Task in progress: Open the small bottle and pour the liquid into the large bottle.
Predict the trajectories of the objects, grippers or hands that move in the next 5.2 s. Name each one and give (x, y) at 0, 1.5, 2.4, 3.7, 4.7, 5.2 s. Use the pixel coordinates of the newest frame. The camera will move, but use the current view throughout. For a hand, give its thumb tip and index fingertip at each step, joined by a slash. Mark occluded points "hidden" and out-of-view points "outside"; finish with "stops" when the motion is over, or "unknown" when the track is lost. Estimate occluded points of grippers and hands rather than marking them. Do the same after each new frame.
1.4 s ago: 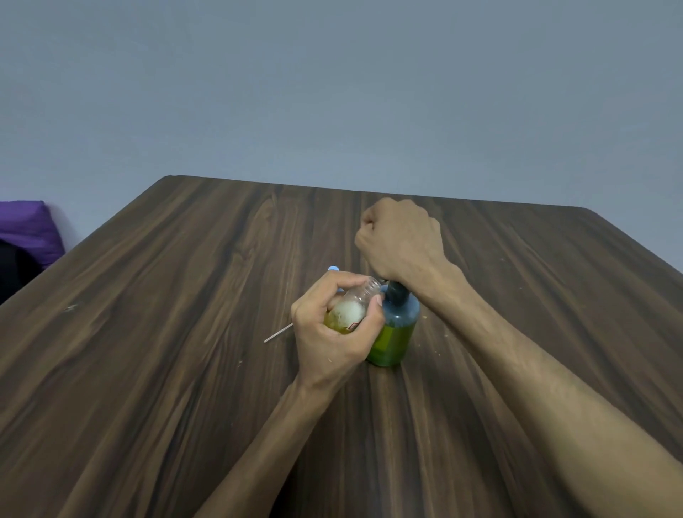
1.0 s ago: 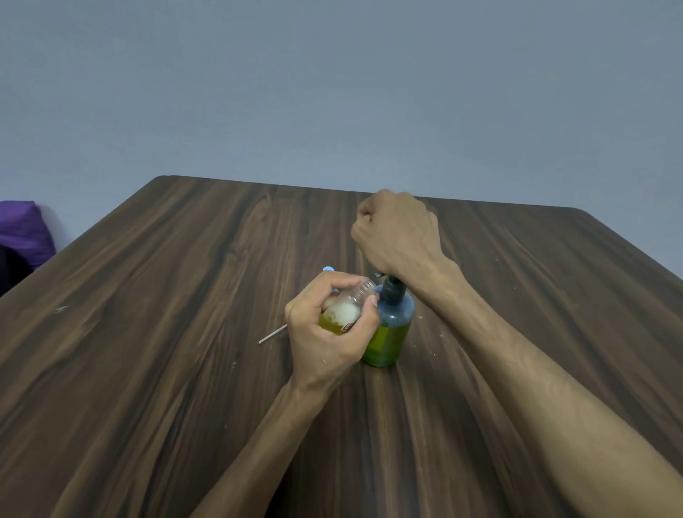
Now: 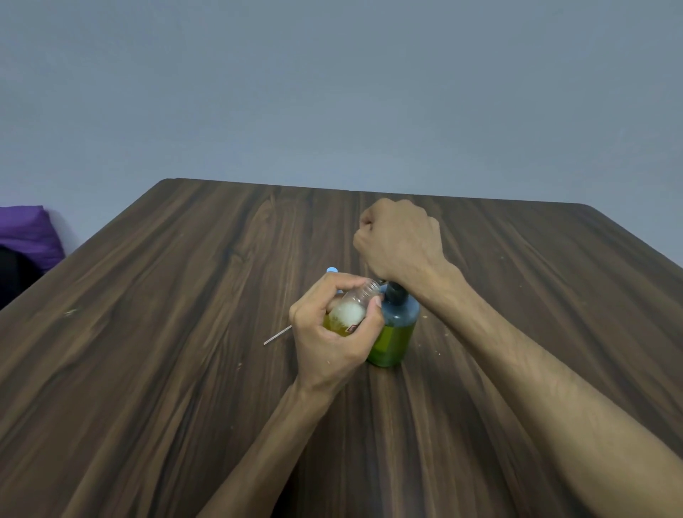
right hand: (377, 233)/(380, 244) (378, 225)/(381, 239) (380, 228)/(382, 241) (382, 226)/(382, 240) (386, 225)/(384, 239) (392, 223)/(389, 236)

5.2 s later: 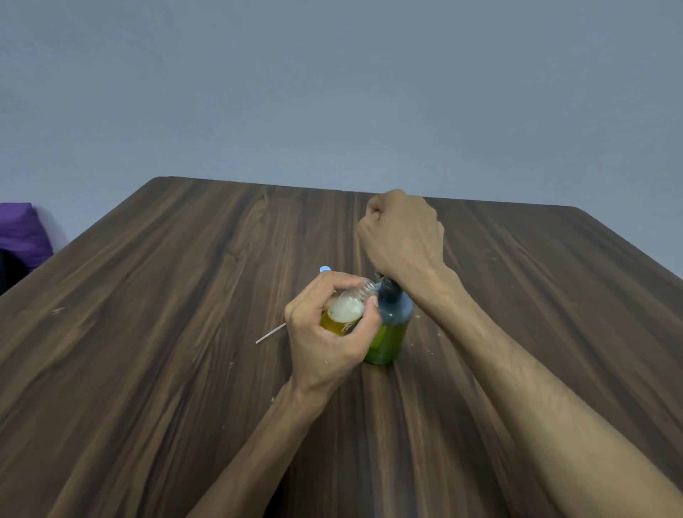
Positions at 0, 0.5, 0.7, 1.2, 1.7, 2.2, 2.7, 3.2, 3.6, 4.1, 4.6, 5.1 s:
right hand: (385, 223)/(382, 236) (378, 220)/(382, 221) (379, 218)/(376, 226) (372, 245)/(365, 253) (382, 234)/(361, 247) (365, 248)/(354, 265) (370, 245)/(373, 253) (370, 247)/(373, 257) (369, 240)/(373, 252) (366, 245)/(370, 256) (374, 245)/(367, 257) (379, 243)/(381, 252)

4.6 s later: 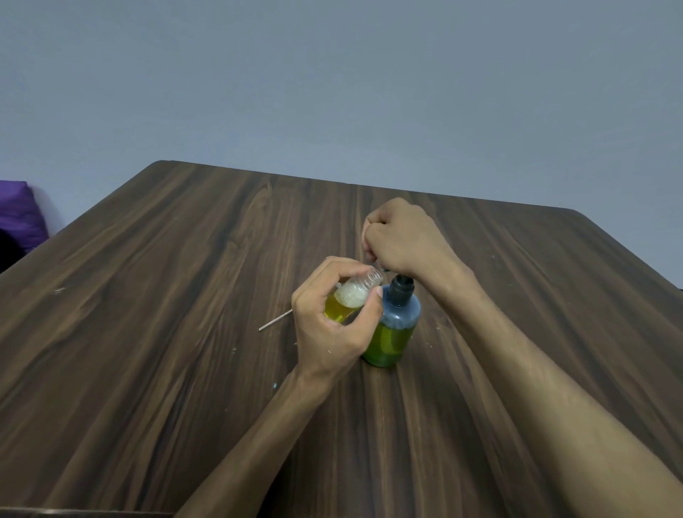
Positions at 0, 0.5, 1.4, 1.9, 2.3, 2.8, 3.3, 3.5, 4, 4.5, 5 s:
right hand: (381, 237)/(372, 249) (385, 235)/(388, 244) (385, 233)/(389, 242) (387, 234)/(389, 241) (384, 235)/(387, 242) (386, 229)/(388, 239) (387, 231)/(391, 242) (383, 234)/(384, 246) (386, 231)/(389, 242) stops

